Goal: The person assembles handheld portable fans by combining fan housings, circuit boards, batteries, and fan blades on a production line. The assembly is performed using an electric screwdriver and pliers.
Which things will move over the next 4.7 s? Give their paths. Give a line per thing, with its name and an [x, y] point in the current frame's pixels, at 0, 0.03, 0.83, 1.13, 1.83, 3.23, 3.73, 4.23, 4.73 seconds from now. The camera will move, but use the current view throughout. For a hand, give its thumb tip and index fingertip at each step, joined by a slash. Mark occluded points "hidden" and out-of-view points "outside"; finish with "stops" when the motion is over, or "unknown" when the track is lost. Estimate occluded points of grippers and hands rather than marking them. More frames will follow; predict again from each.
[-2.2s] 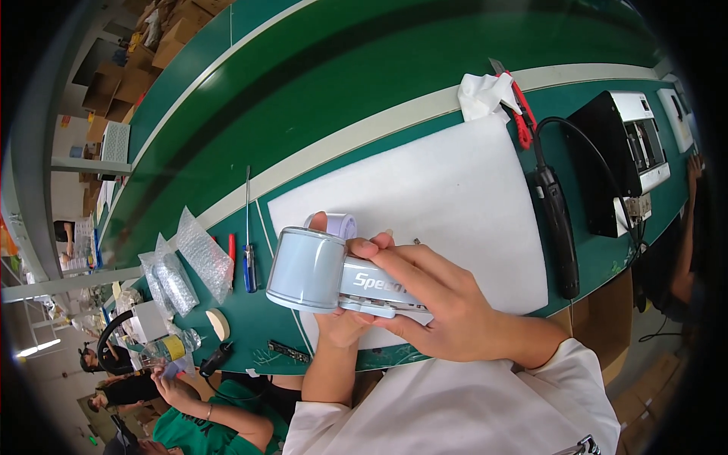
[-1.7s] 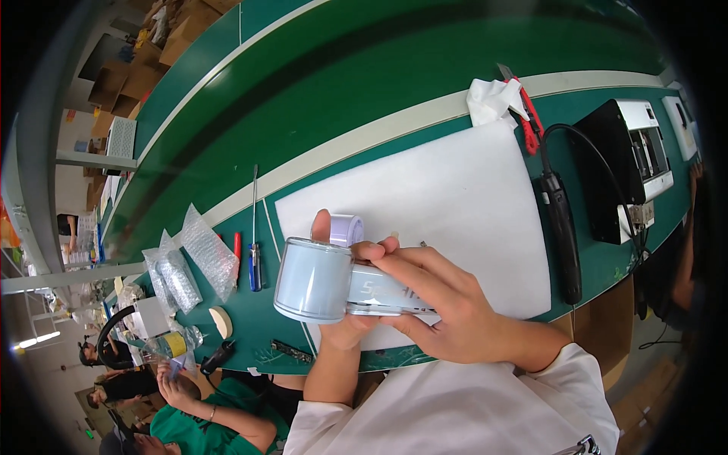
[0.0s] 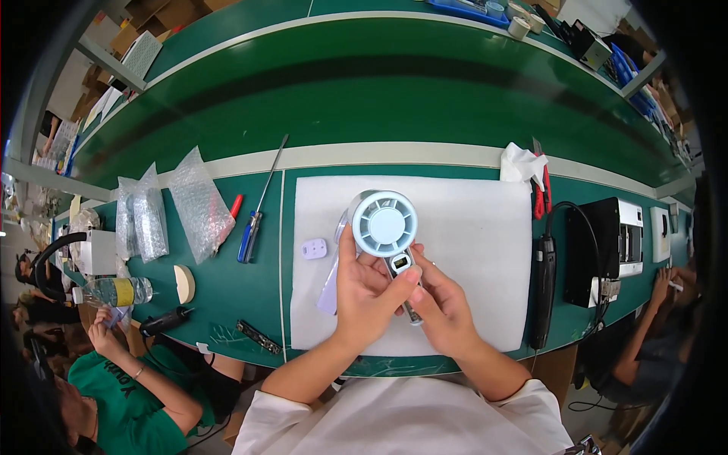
light blue handheld fan: [392, 248] [392, 248] [410, 245] [410, 247] [412, 248] [409, 253] [396, 258] [391, 259] [387, 267]
left hand: [415, 272]/[372, 214] [415, 270]/[370, 213] [405, 262]/[372, 214] [405, 267]/[373, 216] [405, 269]/[378, 219] [420, 286]/[397, 227] [416, 281]/[400, 229] [412, 293]/[405, 227] [414, 305]/[382, 217]
right hand: [407, 293]/[401, 249] [409, 291]/[402, 248] [445, 259]/[394, 275] [439, 263]/[398, 289] [437, 270]/[399, 288] [409, 310]/[394, 261] [401, 311]/[404, 250] [404, 312]/[416, 250] [403, 316]/[418, 255]

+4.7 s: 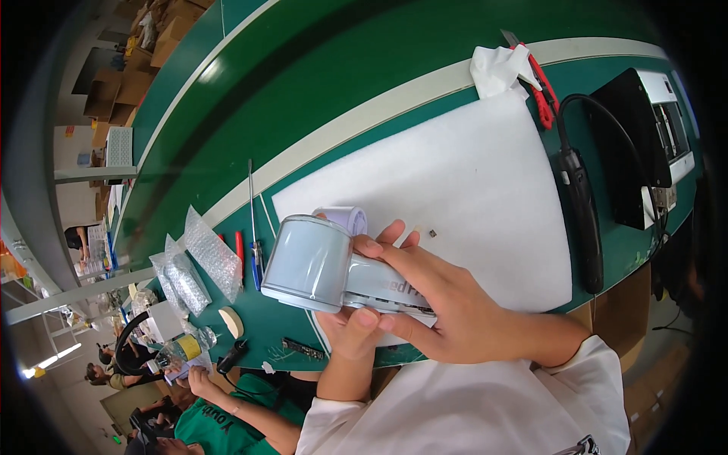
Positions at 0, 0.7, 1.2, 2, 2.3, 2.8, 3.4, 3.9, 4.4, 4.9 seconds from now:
light blue handheld fan: [344, 276] [342, 270] [357, 244] [367, 253] [365, 247] [361, 242] [357, 227] [309, 221] [317, 223] [318, 234]
left hand: [375, 318]/[329, 220] [370, 312]/[347, 228] [358, 290]/[338, 219] [371, 291]/[340, 220] [367, 289]/[345, 219] [360, 285]/[352, 216] [363, 247]/[364, 207] [310, 236]/[316, 191] [324, 233]/[324, 191] [336, 255]/[320, 203]
right hand: [387, 319]/[380, 248] [387, 312]/[375, 241] [400, 288]/[364, 273] [402, 274]/[370, 281] [403, 275]/[367, 275] [403, 280]/[367, 271] [398, 253]/[388, 233] unknown

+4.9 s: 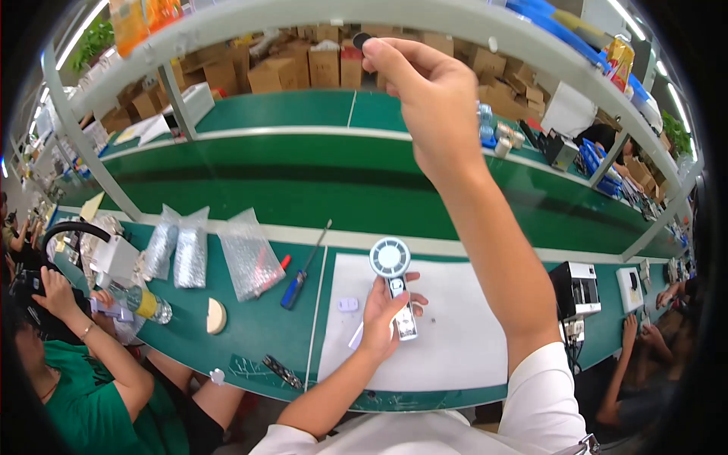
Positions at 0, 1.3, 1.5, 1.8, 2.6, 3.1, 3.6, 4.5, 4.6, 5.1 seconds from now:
light blue handheld fan: [395, 282] [412, 293] [412, 292] [413, 293] [410, 293] [413, 293] [414, 294] [396, 294] [400, 301] [406, 310]
small black oval cover: [362, 41] [440, 290] [439, 293] [438, 293] [436, 294] [420, 300] [427, 306] [439, 317] [444, 330] [445, 337]
left hand: [405, 295]/[402, 269] [423, 313]/[412, 274] [422, 311]/[413, 275] [422, 313]/[412, 275] [419, 310]/[410, 274] [423, 309]/[407, 271] [425, 310]/[405, 270] [414, 318]/[413, 297] [418, 328]/[420, 299] [427, 337]/[427, 303]
right hand: [377, 50]/[370, 59] [446, 293]/[446, 292] [445, 295]/[445, 294] [444, 295]/[444, 295] [441, 296]/[441, 295] [429, 304]/[429, 300] unknown

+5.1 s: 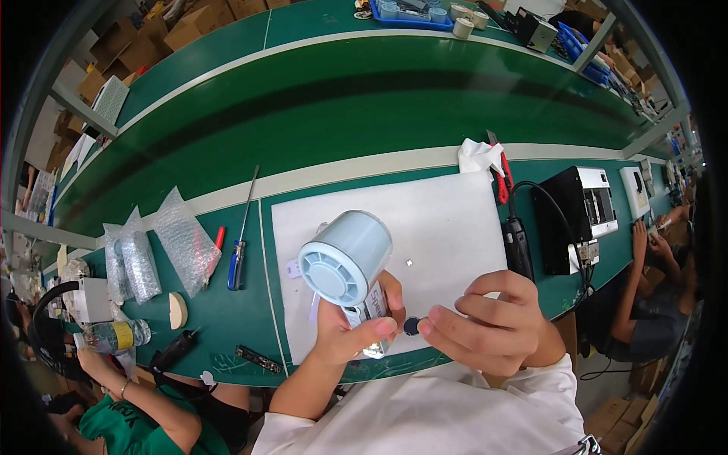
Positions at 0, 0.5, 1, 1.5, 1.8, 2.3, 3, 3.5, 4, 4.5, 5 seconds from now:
light blue handheld fan: [355, 283] [380, 260] [382, 259] [380, 259] [374, 257] [363, 258] [361, 259] [363, 261] [368, 261] [367, 263] [375, 258]
small black oval cover: [412, 326] [390, 282] [385, 275] [385, 274] [384, 272] [376, 274] [377, 272] [379, 274] [381, 275] [379, 270] [377, 266]
left hand: [388, 323]/[386, 261] [401, 289]/[365, 227] [402, 289]/[360, 226] [401, 288]/[355, 227] [401, 285]/[356, 229] [396, 290]/[347, 234] [397, 287]/[348, 237] [400, 290]/[348, 238] [398, 294]/[352, 239] [381, 271]/[378, 245] [386, 274]/[383, 239]
right hand: [441, 321]/[425, 327] [405, 287]/[405, 275] [400, 280]/[403, 272] [401, 278]/[402, 273] [399, 278]/[397, 275] [391, 278]/[390, 275] [387, 275]/[391, 274] [391, 278]/[398, 277] [389, 278]/[404, 279] [427, 235]/[435, 248] [414, 239]/[424, 250]

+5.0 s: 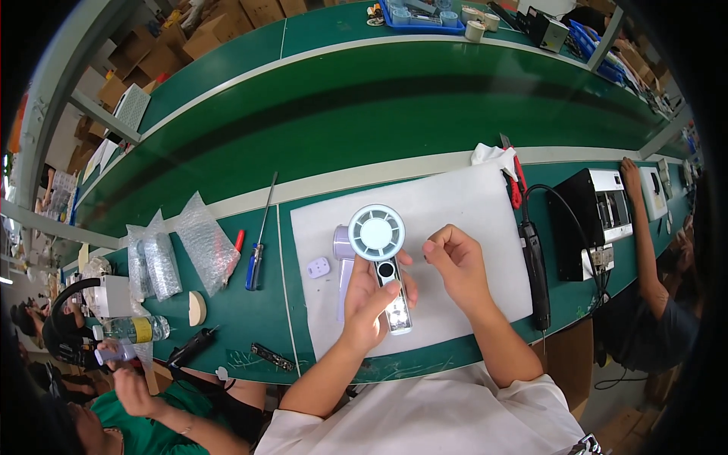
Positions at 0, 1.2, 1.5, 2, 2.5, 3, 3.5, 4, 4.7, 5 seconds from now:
light blue handheld fan: [383, 262] [365, 247] [357, 242] [353, 240] [353, 242] [347, 242] [281, 271] [229, 342] [235, 332] [235, 332]
small black oval cover: [386, 270] [368, 254] [359, 248] [355, 245] [354, 247] [349, 248] [269, 317] [226, 353] [227, 342] [227, 342]
left hand: [393, 277]/[393, 244] [376, 263]/[381, 238] [375, 267]/[374, 236] [375, 273]/[366, 229] [376, 275]/[365, 226] [375, 270]/[359, 226] [301, 285]/[298, 275] [244, 353]/[228, 344] [271, 340]/[252, 330] [375, 300]/[336, 275]
right hand: [424, 244]/[434, 254] [413, 254]/[425, 262] [410, 259]/[424, 265] [409, 263]/[423, 269] unknown

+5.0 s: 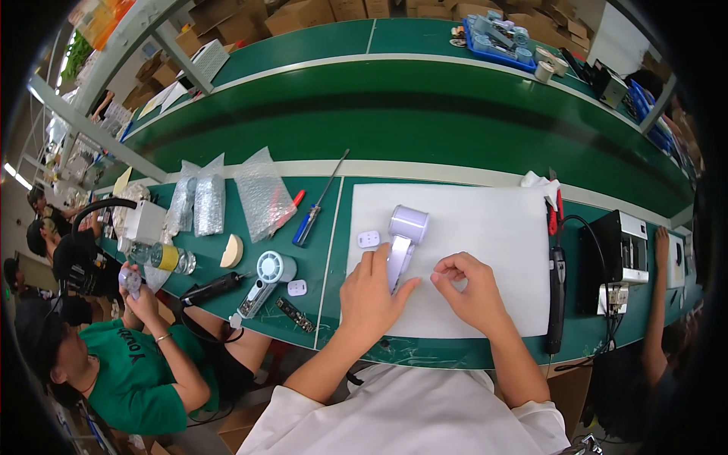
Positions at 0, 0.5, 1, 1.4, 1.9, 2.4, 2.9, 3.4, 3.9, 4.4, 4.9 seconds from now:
lavender handheld fan: [403, 245] [406, 238] [435, 209] [428, 219] [429, 222] [423, 209] [423, 211] [424, 212] [432, 212] [437, 209] [426, 214]
left hand: [413, 280]/[384, 248] [405, 265]/[398, 242] [433, 234]/[432, 222] [415, 226]/[436, 237] [413, 224]/[440, 240] [414, 231]/[426, 227] [422, 246]/[419, 223] [426, 252]/[419, 222] [445, 252]/[432, 219] [449, 246]/[435, 215] [430, 241]/[443, 221]
right hand: [438, 277]/[442, 270] [453, 253]/[455, 249] [457, 253]/[457, 240] [445, 270]/[442, 238] [444, 275]/[441, 240] [440, 281]/[441, 241] [439, 286]/[443, 246] [440, 287]/[444, 247] [453, 283]/[460, 243] [465, 277]/[477, 233] [443, 286]/[451, 251]

